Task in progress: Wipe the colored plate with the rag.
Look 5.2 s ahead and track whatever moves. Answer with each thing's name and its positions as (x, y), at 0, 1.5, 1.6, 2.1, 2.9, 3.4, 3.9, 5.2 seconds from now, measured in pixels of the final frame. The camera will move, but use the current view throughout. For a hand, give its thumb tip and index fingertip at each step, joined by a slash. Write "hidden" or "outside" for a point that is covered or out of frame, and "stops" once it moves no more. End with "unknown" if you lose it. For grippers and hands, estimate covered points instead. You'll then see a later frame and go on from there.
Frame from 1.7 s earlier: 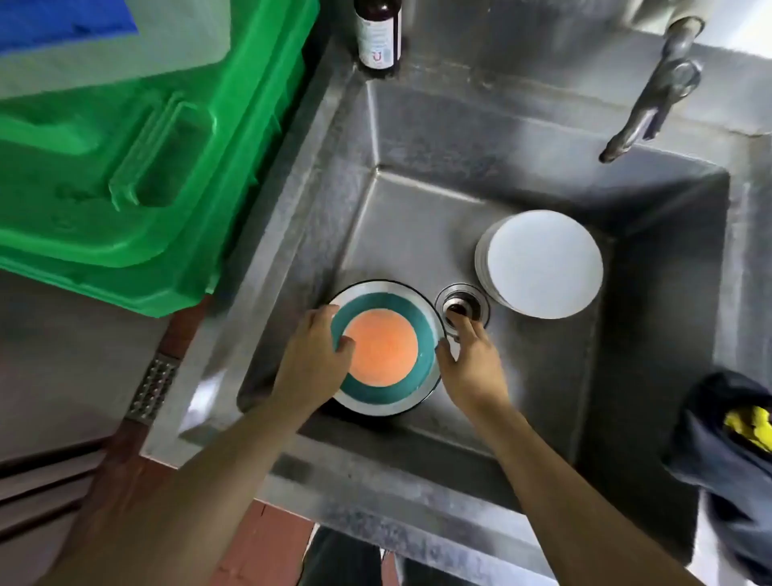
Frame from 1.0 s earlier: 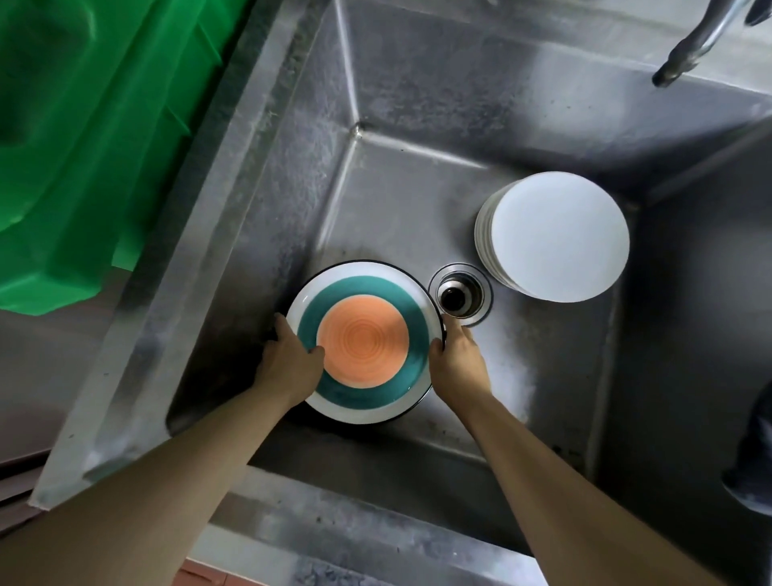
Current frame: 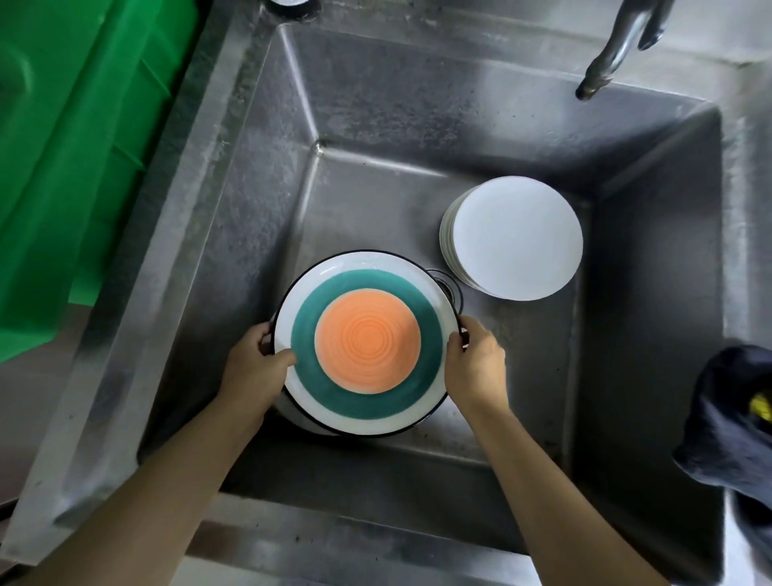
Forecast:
teal and orange ringed plate: (367, 342) (515, 353) (506, 350) (572, 355) outside hidden hidden hidden
gray and yellow rag: (733, 423) (733, 423) (733, 423) (733, 423) (713, 382) (727, 250) (679, 187) (513, 367)
left hand: (295, 359)/(280, 323) (580, 254)/(531, 230) (540, 260)/(506, 246) (461, 231)/(453, 312) (631, 228)/(531, 288) unknown
right hand: (464, 334)/(449, 333) (464, 421)/(454, 427) (483, 420)/(467, 416) (587, 425)/(570, 433) outside outside unknown

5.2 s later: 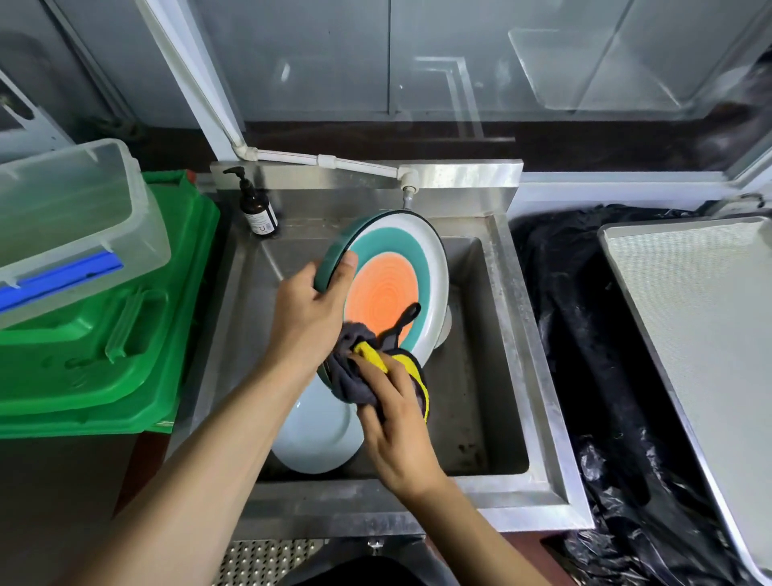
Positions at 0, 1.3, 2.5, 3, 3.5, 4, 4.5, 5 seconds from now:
teal and orange ringed plate: (384, 296) (387, 323) (377, 306) (371, 303) (387, 330) (380, 353) (348, 354) (353, 321)
gray and yellow rag: (372, 365) (395, 271) (366, 309) (399, 368) (487, 256) (440, 281) (385, 280) (429, 262)
left hand: (347, 252)/(340, 291) (351, 261)/(355, 297) (327, 251)/(338, 274) (323, 245)/(328, 266) (330, 269)/(321, 304) (329, 291)/(331, 309) (356, 267)/(344, 262) (316, 243)/(297, 264)
right hand: (370, 398)/(356, 352) (376, 293)/(394, 244) (350, 340)/(358, 292) (405, 392)/(406, 362) (490, 242)/(502, 225) (427, 280)/(444, 221) (390, 285)/(383, 229) (433, 259)/(443, 218)

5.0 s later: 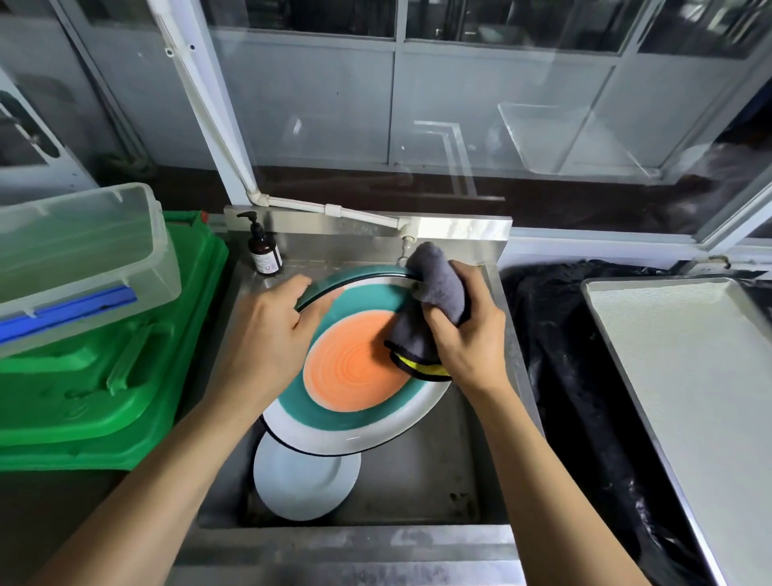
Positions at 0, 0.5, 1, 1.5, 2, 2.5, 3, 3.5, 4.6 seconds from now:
teal and orange ringed plate: (358, 361) (353, 359) (347, 360) (354, 350) (343, 373) (347, 348) (344, 369) (354, 352) (349, 387)
gray and yellow rag: (429, 311) (412, 307) (396, 302) (432, 310) (379, 313) (432, 321) (379, 308) (441, 320) (425, 338)
left hand: (331, 290)/(311, 307) (322, 296)/(308, 282) (320, 288)/(313, 295) (300, 297)/(287, 314) (341, 312)/(333, 308) (300, 292)/(302, 299) (345, 305)/(343, 293) (299, 287)/(303, 296) (333, 297)/(316, 308)
right hand: (432, 307)/(442, 271) (413, 311)/(422, 264) (406, 306)/(417, 256) (434, 303)/(444, 270) (377, 325)/(384, 271) (436, 311)/(446, 288) (383, 320)/(387, 263) (444, 310)/(456, 281) (428, 337)/(441, 298)

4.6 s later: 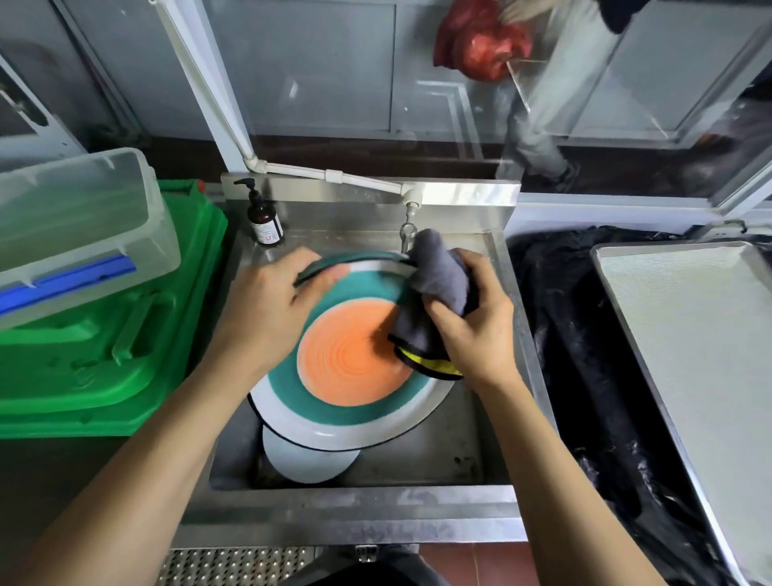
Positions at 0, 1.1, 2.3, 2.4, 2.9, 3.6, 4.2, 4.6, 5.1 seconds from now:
teal and orange ringed plate: (355, 352) (333, 326) (377, 356) (378, 353) (374, 359) (372, 316) (376, 323) (382, 358) (379, 349)
gray and yellow rag: (432, 302) (369, 336) (390, 302) (374, 301) (376, 278) (387, 338) (449, 323) (378, 273) (393, 294)
left hand: (336, 259)/(318, 272) (356, 287)/(356, 304) (359, 360)/(368, 317) (358, 361)/(366, 315) (350, 361)/(354, 315) (337, 333)/(341, 293) (339, 353)/(338, 315) (355, 365)/(365, 334) (361, 358)/(367, 333)
right hand: (435, 301)/(449, 261) (396, 366)/(391, 324) (379, 309)/(393, 260) (370, 314)/(369, 263) (371, 284)/(368, 243) (372, 364)/(374, 319) (454, 305)/(449, 296) (370, 295)/(371, 248) (380, 305)/(387, 262)

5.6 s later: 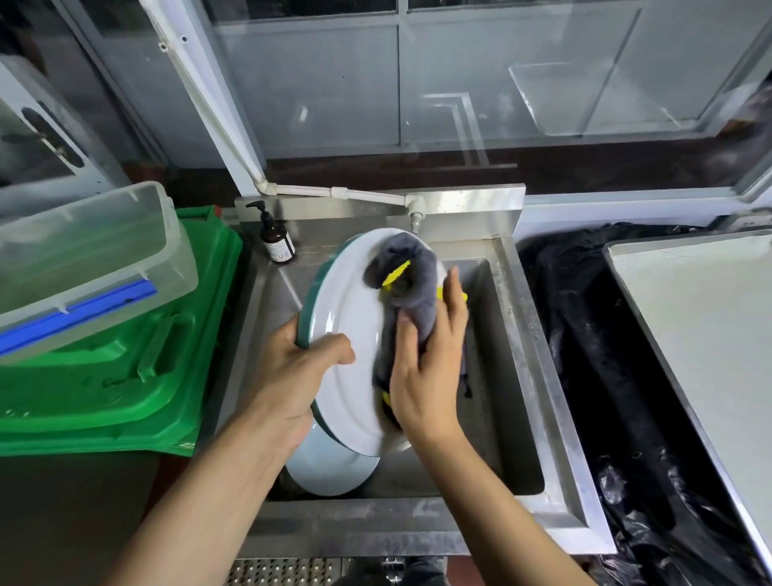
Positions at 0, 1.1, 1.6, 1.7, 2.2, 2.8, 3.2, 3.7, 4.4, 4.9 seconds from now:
teal and orange ringed plate: (368, 342) (366, 335) (362, 332) (361, 323) (348, 306) (365, 347) (397, 391) (436, 403) (426, 374) (428, 372)
gray and yellow rag: (409, 300) (398, 297) (401, 301) (374, 307) (410, 364) (380, 273) (455, 362) (559, 423) (566, 435) (566, 435)
left hand: (349, 354)/(350, 329) (344, 348)/(348, 321) (345, 341)/(347, 319) (341, 336)/(345, 310) (327, 336)/(321, 308) (357, 363)/(360, 326) (384, 399)/(383, 377) (428, 407)/(427, 382) (431, 447)/(468, 393) (396, 364)/(382, 327)
right hand: (418, 312)/(436, 264) (396, 303)/(406, 261) (393, 303)/(403, 267) (369, 323)/(376, 278) (421, 347)/(425, 320) (389, 278)/(378, 251) (490, 345)/(473, 355) (540, 426)/(574, 413) (498, 345)/(505, 373) (523, 380)/(532, 404)

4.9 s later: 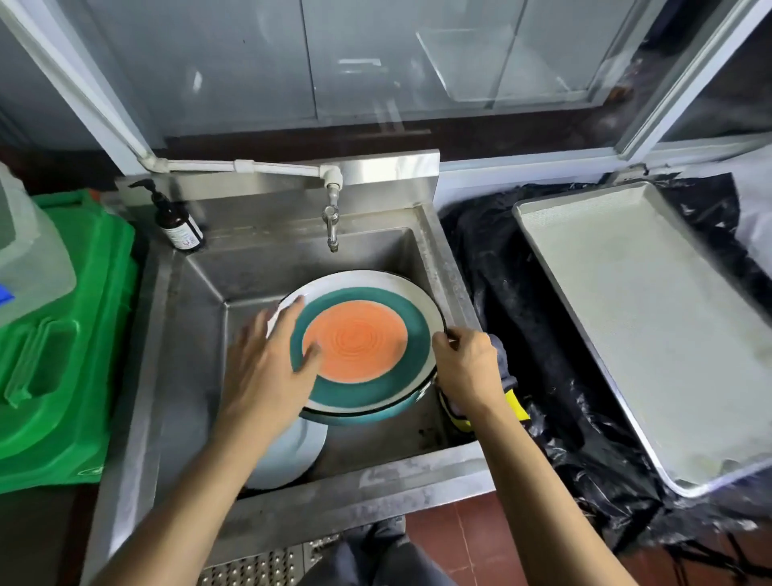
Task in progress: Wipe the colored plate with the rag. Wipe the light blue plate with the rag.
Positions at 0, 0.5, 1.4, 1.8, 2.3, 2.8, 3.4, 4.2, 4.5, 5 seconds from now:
teal and orange ringed plate: (355, 344) (427, 335) (680, 363) (701, 366) (701, 373) (702, 375) (702, 375) hidden hidden hidden
left hand: (318, 341)/(300, 305) (359, 311)/(362, 295) (634, 336)/(625, 320) (663, 352)/(649, 336) (663, 367)/(659, 351) (654, 351)/(665, 338) (505, 368)/(512, 349) (262, 449)/(270, 430) (242, 446)/(243, 427) (245, 447)/(227, 437)
right hand: (447, 339)/(455, 359) (523, 333)/(531, 363) outside/(763, 395) outside outside/(764, 393) (706, 358)/(699, 336) (560, 355)/(544, 327) (341, 417)/(326, 400) (325, 405)/(311, 393) (318, 399)/(313, 387)

